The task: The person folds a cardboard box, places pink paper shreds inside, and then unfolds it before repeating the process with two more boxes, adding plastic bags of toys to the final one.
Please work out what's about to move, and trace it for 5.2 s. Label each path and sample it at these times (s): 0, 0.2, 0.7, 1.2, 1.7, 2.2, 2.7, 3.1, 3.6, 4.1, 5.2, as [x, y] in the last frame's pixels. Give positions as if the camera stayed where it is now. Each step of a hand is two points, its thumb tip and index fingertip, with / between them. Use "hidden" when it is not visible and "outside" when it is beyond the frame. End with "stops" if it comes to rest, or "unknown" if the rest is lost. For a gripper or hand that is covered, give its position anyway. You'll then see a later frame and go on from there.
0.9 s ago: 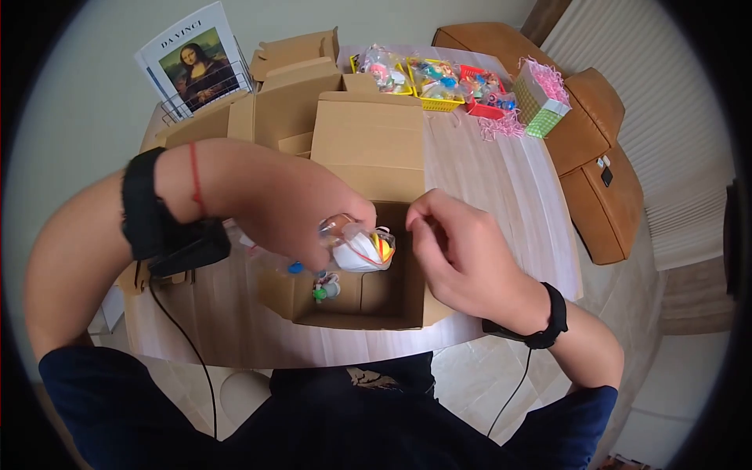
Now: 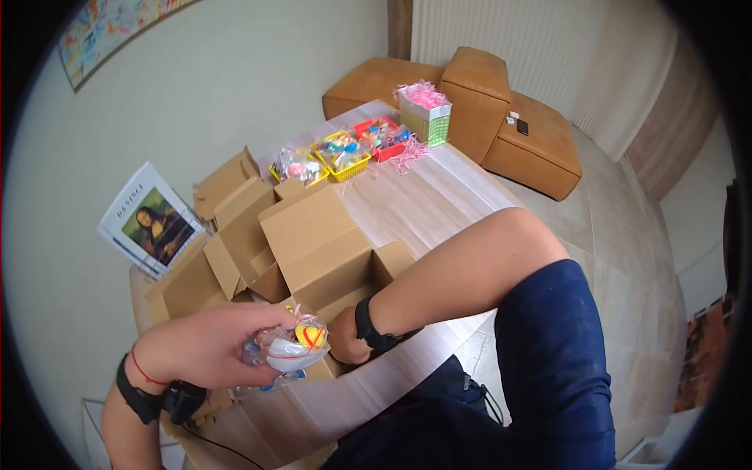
bunch of clear plastic toy bags: [288, 350] [293, 370] [265, 322] [370, 156] [393, 105] [382, 124] [387, 125] [385, 127] [383, 132] stops
small bagged green toy: hidden hidden [337, 283] [406, 134] hidden hidden hidden hidden hidden hidden hidden
left hand: [278, 378]/[306, 336] [290, 402]/[313, 359] [274, 333]/[284, 291] [381, 159]/[376, 130] [397, 94]/[387, 83] [380, 126]/[372, 107] [375, 135]/[371, 118] [375, 134]/[374, 123] [372, 139]/[373, 132] [372, 137]/[371, 133] [373, 147]/[369, 122]
right hand: [359, 352]/[357, 350] [350, 345]/[347, 338] [336, 285]/[351, 287] [388, 147]/[385, 144] [382, 82]/[384, 93] [378, 114]/[385, 113] [392, 120]/[397, 125] [389, 128]/[392, 128] [383, 141]/[394, 121] [380, 142]/[396, 120] [379, 127]/[376, 110]

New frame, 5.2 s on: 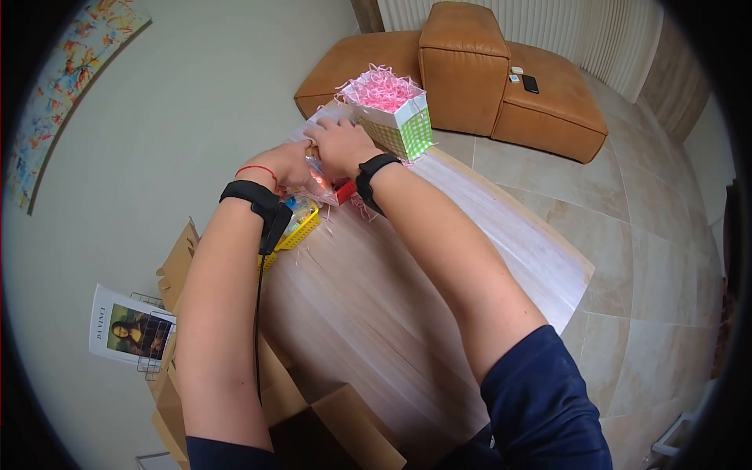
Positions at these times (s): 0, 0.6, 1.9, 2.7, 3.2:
left hand: [315, 200]/[309, 153] [320, 170]/[316, 161] [296, 158]/[290, 139] outside outside/[276, 455]
right hand: [321, 160]/[313, 133] [334, 162]/[338, 154] [308, 143]/[314, 138] outside/[342, 441] [368, 461]/[361, 425]

